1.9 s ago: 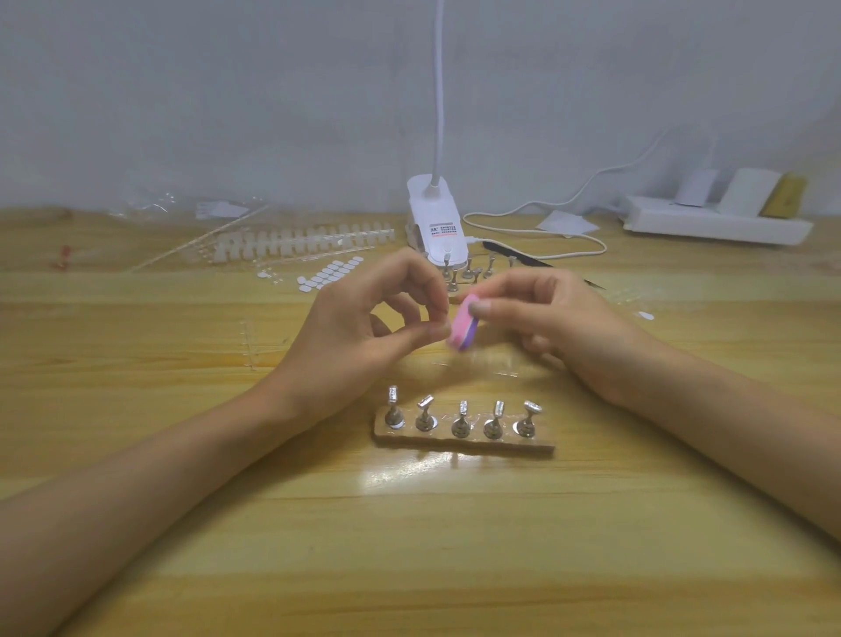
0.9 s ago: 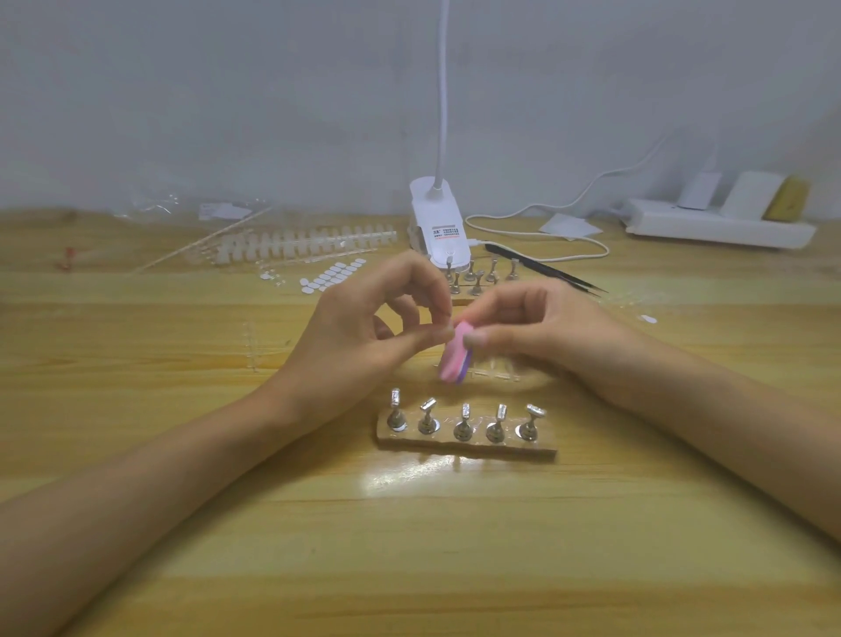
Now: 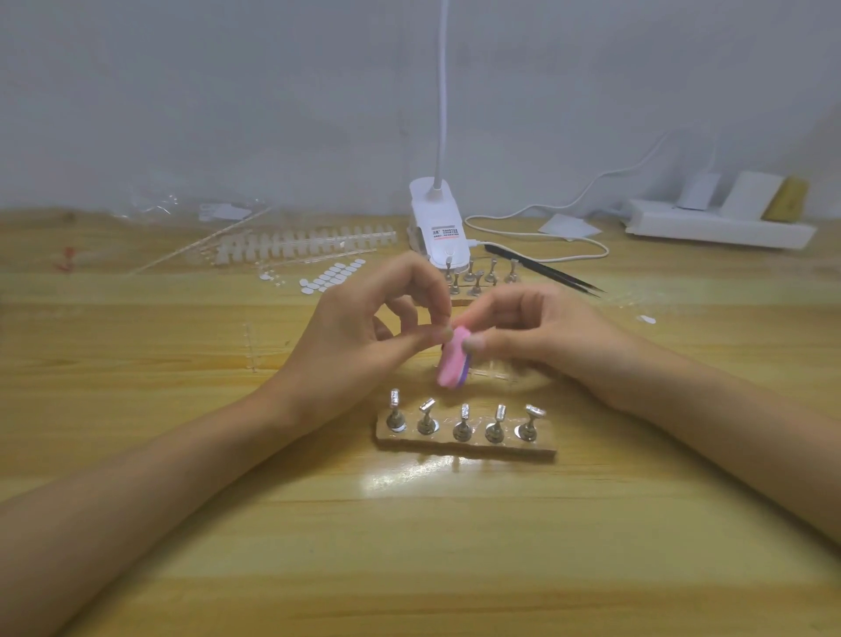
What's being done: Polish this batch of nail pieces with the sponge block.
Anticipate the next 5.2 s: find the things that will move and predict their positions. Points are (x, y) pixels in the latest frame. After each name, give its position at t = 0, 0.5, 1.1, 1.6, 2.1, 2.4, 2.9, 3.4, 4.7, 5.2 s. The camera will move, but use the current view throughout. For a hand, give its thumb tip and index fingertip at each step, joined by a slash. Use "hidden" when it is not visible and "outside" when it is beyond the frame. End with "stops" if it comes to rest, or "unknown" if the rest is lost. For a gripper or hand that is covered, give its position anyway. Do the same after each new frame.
pink and purple sponge block: (455, 357) (458, 344) (458, 346) (455, 359) (471, 310) (466, 327) (495, 310) hidden (497, 324) (497, 324)
clear nail piece: (447, 327) (448, 323) (449, 325) (447, 329) (449, 325) (449, 326) (447, 325) (451, 297) (394, 348) (388, 407)
left hand: (454, 333)/(442, 317) (452, 332)/(440, 316) (451, 334)/(442, 320) (453, 335)/(444, 323) (452, 334)/(445, 321) (450, 335)/(444, 323) (461, 328)/(432, 269) (462, 298)/(422, 178) (403, 348)/(388, 253) (402, 410)/(409, 298)
right hand: (467, 331)/(457, 323) (469, 324)/(457, 320) (472, 326)/(459, 319) (464, 335)/(454, 329) (480, 308)/(463, 302) (473, 317)/(463, 310) (504, 307)/(505, 294) (450, 328)/(448, 298) (379, 375)/(397, 350) (377, 419)/(390, 401)

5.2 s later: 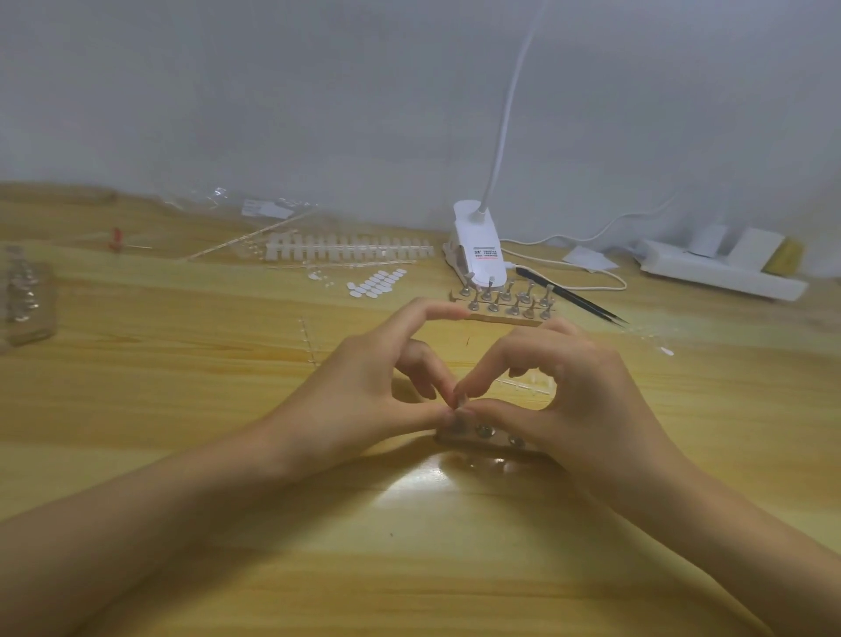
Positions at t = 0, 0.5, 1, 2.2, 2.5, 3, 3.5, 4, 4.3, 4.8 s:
pink and purple sponge block: (552, 342) (552, 342) (552, 342) (552, 342) (552, 342) (552, 342) (541, 329) (537, 329) (532, 328) (551, 346)
clear nail piece: (455, 408) (452, 407) (462, 402) (473, 391) stops
clear nail piece: hidden hidden hidden hidden hidden (501, 359) (480, 310) (502, 318) (510, 331) (512, 368)
wooden stand with five metal nail holders: (506, 439) (506, 439) (506, 439) (525, 419) stops
small clear strip of nail pieces: (526, 384) (526, 384) (526, 384) (526, 384) (526, 384) (522, 375) (513, 371) (518, 346) stops
left hand: (466, 413)/(480, 311) (465, 414)/(478, 310) (468, 417)/(476, 327) (487, 446)/(517, 329) (507, 363)/(511, 350) (506, 366)/(496, 356) (485, 309)/(474, 322) (499, 317)/(501, 317) (507, 335)/(511, 328) (501, 363)/(510, 365)
right hand: (456, 418)/(464, 403) (449, 418)/(464, 407) (465, 355)/(460, 370) (571, 443)/(550, 347) (552, 381)/(541, 350) (523, 390)/(534, 362) (526, 378)/(531, 353) (539, 349)/(548, 335) (532, 344)/(542, 334) (571, 341)/(546, 331)

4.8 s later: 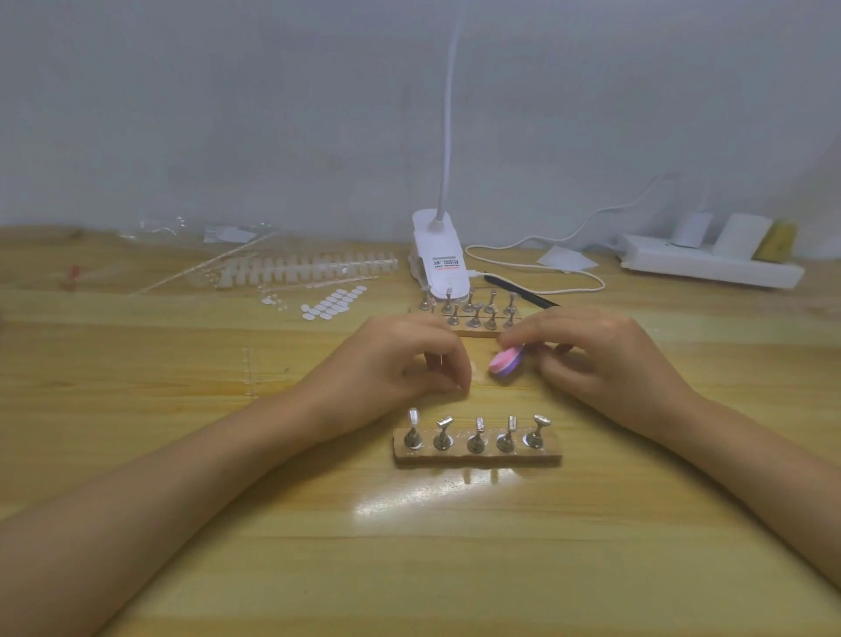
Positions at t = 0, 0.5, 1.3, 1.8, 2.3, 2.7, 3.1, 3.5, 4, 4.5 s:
pink and purple sponge block: (507, 360) (506, 369) (481, 368) (489, 348) (493, 342) (495, 336) (489, 349) stops
clear nail piece: (465, 387) (458, 349) (467, 352) stops
left hand: (454, 383)/(461, 384) (463, 355)/(465, 308) (473, 351)/(478, 296) (475, 350)/(469, 301) (474, 355)/(470, 302) (471, 352)/(466, 300) (472, 355)/(469, 304) (477, 360)/(475, 309) (474, 355)/(469, 305) (471, 355)/(471, 303)
right hand: (535, 352)/(506, 343) (519, 374)/(512, 358) (488, 360)/(477, 334) (500, 343)/(494, 331) (504, 340)/(496, 328) (505, 338)/(497, 326) (498, 344)/(494, 333) stops

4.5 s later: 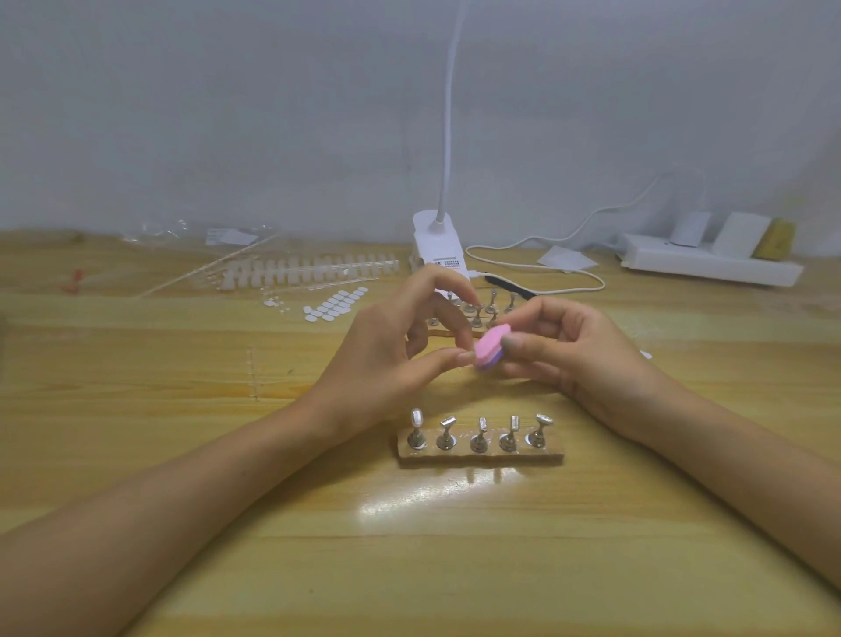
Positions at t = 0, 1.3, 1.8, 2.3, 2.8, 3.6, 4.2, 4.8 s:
pink and purple sponge block: (493, 347) (492, 346) (481, 387) (484, 360) (493, 342) (488, 348) stops
right hand: (502, 346)/(495, 335) (502, 343)/(496, 331) (489, 360)/(483, 352) (491, 350)/(484, 343) (499, 340)/(487, 331) (491, 342)/(483, 337) stops

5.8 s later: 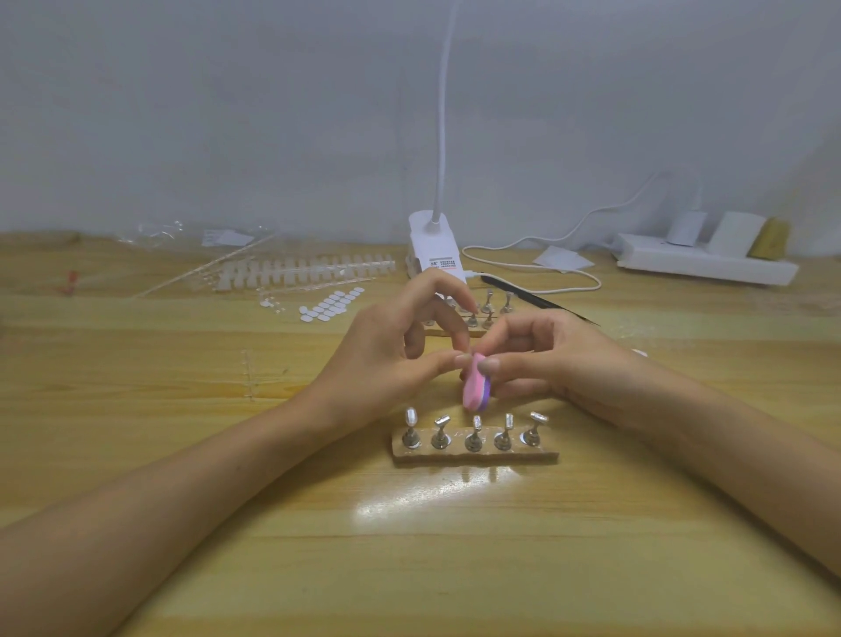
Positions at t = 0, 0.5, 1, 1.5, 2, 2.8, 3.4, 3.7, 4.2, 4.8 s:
pink and purple sponge block: (477, 382) (480, 371) (479, 364) (485, 354) (486, 342) (472, 375) (479, 356) (477, 367) (481, 356) (490, 341)
right hand: (480, 360)/(473, 354) (484, 354)/(474, 347) (485, 350)/(473, 345) (492, 343)/(483, 339) (494, 343)/(483, 331) (483, 361)/(478, 348) (494, 341)/(484, 332) (486, 350)/(476, 341) (487, 345)/(477, 340) (495, 332)/(481, 331)

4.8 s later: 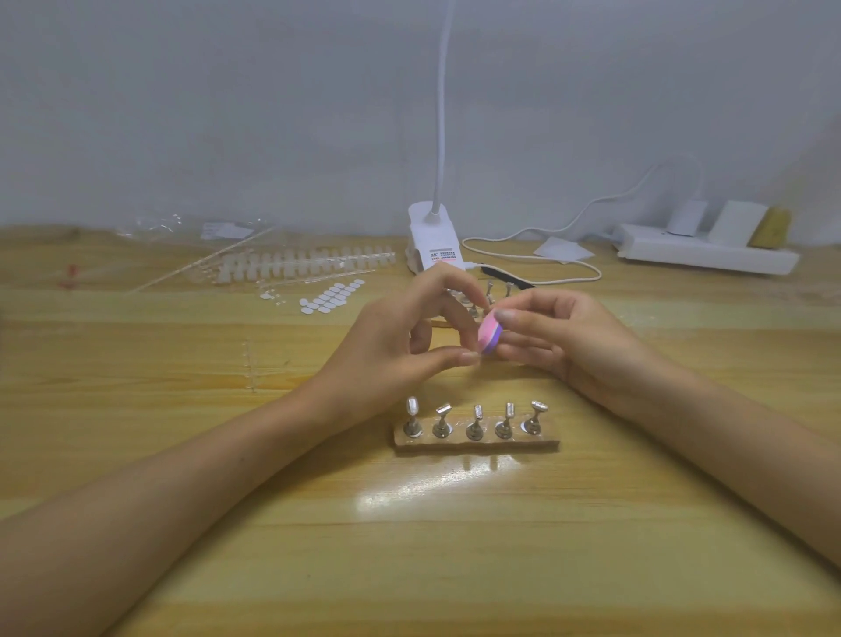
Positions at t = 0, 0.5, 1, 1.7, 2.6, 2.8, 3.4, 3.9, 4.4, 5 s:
pink and purple sponge block: (490, 332) (490, 340) (491, 326) (487, 333) (483, 347) (472, 363) (487, 343) (484, 353) (487, 340) (507, 357)
clear nail piece: (477, 352) (474, 342) (473, 342) (472, 340) (471, 345) (466, 339) (472, 350) (471, 342) (471, 342) (458, 323)
left hand: (474, 352)/(474, 307) (474, 346)/(471, 303) (472, 346)/(470, 299) (473, 345)/(470, 300) (472, 351)/(474, 307) (469, 342)/(470, 299) (480, 353)/(480, 301) (472, 347)/(474, 298) (473, 346)/(470, 301) (459, 329)/(445, 269)
right hand: (495, 322)/(482, 322) (494, 327)/(483, 327) (499, 320)/(490, 314) (496, 329)/(487, 320) (491, 336)/(486, 326) (483, 347)/(478, 339) (493, 328)/(488, 324) (486, 334)/(486, 331) (495, 320)/(493, 321) (512, 335)/(504, 336)

